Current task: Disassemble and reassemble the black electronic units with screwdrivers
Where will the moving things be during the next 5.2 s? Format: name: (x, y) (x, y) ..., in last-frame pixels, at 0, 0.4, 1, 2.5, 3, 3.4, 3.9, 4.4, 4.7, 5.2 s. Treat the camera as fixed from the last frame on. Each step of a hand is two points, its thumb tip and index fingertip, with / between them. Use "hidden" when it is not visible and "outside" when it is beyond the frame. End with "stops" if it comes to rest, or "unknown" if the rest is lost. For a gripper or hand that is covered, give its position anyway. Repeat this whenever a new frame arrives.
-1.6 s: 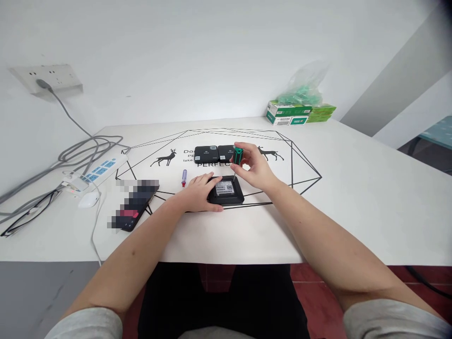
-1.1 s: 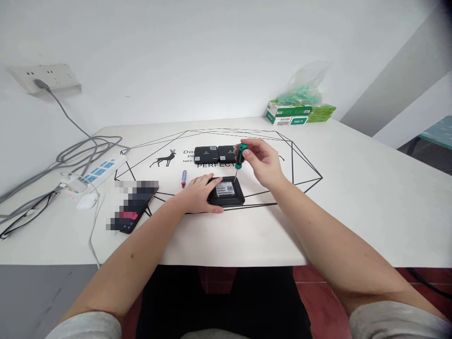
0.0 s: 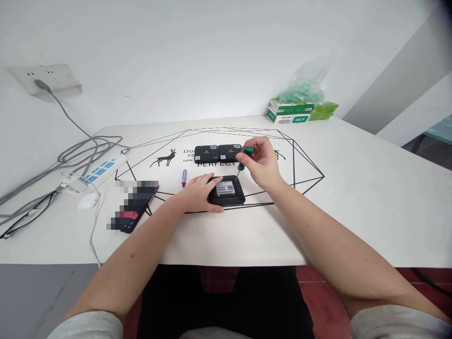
green and black screwdriver: (244, 162) (239, 160) (240, 160) (243, 162) (240, 161) (241, 160) (234, 166) (228, 171) stops
right hand: (236, 156)/(246, 148) (238, 155)/(239, 145) (240, 154)/(244, 146) (235, 156)/(244, 149) (243, 156)/(238, 146) (235, 157)/(241, 146) (232, 161)/(239, 148) (223, 172)/(227, 159) (220, 173)/(224, 160) (232, 165)/(227, 159)

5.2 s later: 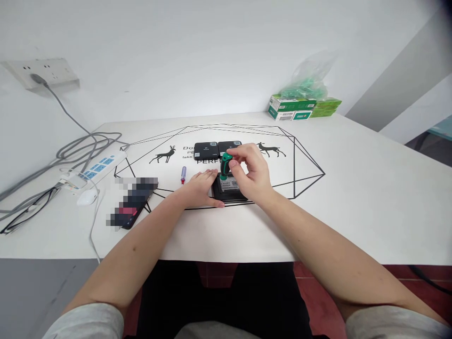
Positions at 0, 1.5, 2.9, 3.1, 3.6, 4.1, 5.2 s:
green and black screwdriver: (225, 168) (226, 169) (226, 170) (227, 170) (225, 170) (222, 169) (232, 158)
right hand: (231, 161)/(226, 156) (224, 165)/(227, 158) (224, 165)/(228, 159) (222, 166)/(229, 160) (227, 164)/(218, 157) (226, 164)/(219, 154) (233, 158)/(233, 142)

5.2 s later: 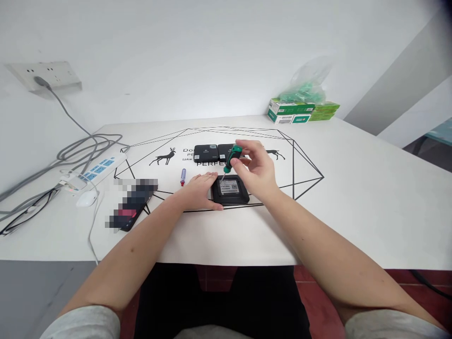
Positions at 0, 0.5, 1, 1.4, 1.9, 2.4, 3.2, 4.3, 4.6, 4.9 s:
black electronic unit: (230, 189) (236, 197) stops
left hand: (223, 209)/(219, 175) (228, 221)/(224, 181) stops
right hand: (232, 161)/(232, 145) (234, 159)/(231, 145) (233, 159)/(230, 146) (227, 163)/(227, 149) (229, 161)/(225, 150) (228, 159)/(231, 150) (229, 159)/(223, 148) (228, 160)/(225, 155) (236, 158)/(224, 151) (229, 159)/(228, 150)

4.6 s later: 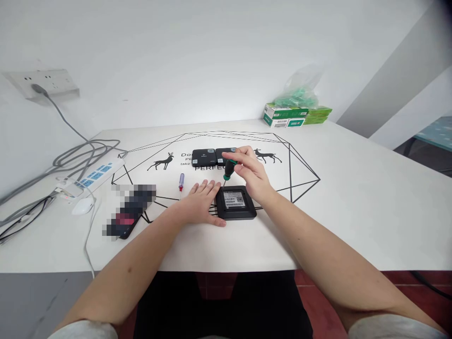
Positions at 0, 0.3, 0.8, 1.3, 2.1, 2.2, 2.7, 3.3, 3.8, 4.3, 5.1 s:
green and black screwdriver: (229, 169) (227, 169) (228, 170) (224, 170) (225, 169) (225, 170) (225, 170) (223, 170) (225, 170) (262, 172) (266, 179)
black electronic unit: (236, 202) (236, 202) (236, 203) (236, 202) (236, 202) (236, 202) (236, 202) (236, 202) (235, 202) (237, 201) (223, 173)
left hand: (229, 226)/(219, 183) (228, 226)/(219, 183) (228, 226)/(221, 182) (229, 226)/(219, 183) (229, 226)/(220, 183) (229, 227)/(220, 183) (228, 226)/(219, 184) (228, 226)/(220, 183) (229, 226)/(220, 183) (238, 226)/(239, 189) (226, 197)/(214, 160)
right hand: (234, 163)/(222, 156) (227, 164)/(225, 155) (231, 164)/(227, 158) (232, 163)/(222, 157) (232, 162)/(224, 157) (232, 163)/(222, 157) (232, 162)/(223, 157) (229, 165)/(221, 158) (230, 165)/(219, 156) (255, 158)/(252, 156) (216, 180)/(215, 155)

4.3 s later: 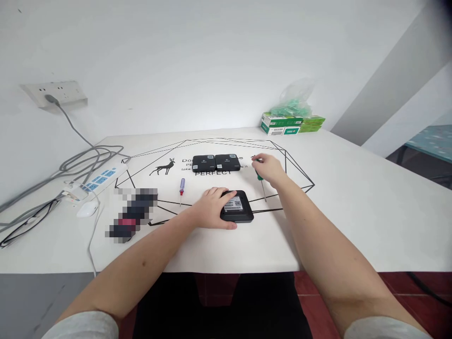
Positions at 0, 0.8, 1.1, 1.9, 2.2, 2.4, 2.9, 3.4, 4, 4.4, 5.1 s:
green and black screwdriver: (260, 177) (263, 184) stops
black electronic unit: (236, 205) (225, 176) (261, 151) (248, 158) (245, 159) (244, 159) (239, 161) (237, 162) (242, 160) stops
black electronic unit: (203, 163) (203, 163) (203, 163) (203, 163) (203, 163) (201, 162) (200, 165) (197, 165) (195, 164) (196, 163) (239, 193)
black electronic unit: (227, 162) (227, 162) (227, 162) (227, 162) (227, 162) (223, 159) (221, 163) (217, 164) stops
left hand: (237, 229)/(238, 193) (225, 201)/(214, 166) (209, 194)/(199, 181) (195, 188)/(192, 178) (196, 178)/(192, 172) (203, 173)/(200, 154) (209, 176)/(205, 157) (206, 176)/(202, 157) (200, 177)/(192, 154) (203, 177)/(199, 157) (241, 203)/(226, 162)
right hand: (253, 164)/(250, 163) (216, 184)/(215, 161) (246, 155)/(259, 135) (241, 172)/(240, 155) (236, 173)/(233, 156) (233, 174)/(230, 157) (226, 174)/(225, 157) (223, 175)/(223, 157) (244, 171)/(252, 150) (249, 181)/(262, 174) (250, 185)/(258, 182)

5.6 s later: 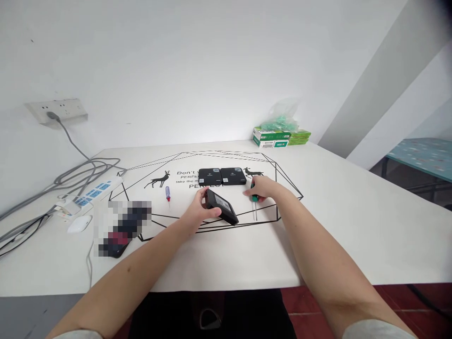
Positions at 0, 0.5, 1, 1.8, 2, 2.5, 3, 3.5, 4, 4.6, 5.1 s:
green and black screwdriver: (254, 195) (228, 179) (216, 182) (211, 189) (211, 188) (210, 188) (210, 189) (207, 189) (213, 189) stops
black electronic unit: (221, 206) (216, 213) (225, 218) stops
left hand: (222, 213)/(209, 185) (212, 232)/(212, 193) (220, 241)/(219, 203) (219, 243)/(217, 198) stops
right hand: (243, 194)/(249, 189) (221, 173)/(228, 163) (207, 181)/(215, 167) (207, 180)/(208, 176) (215, 178)/(210, 174) (220, 177)/(211, 178) (207, 180)/(210, 174) (220, 184)/(207, 180) (211, 186)/(210, 174) (213, 183)/(214, 175) (217, 185)/(209, 174)

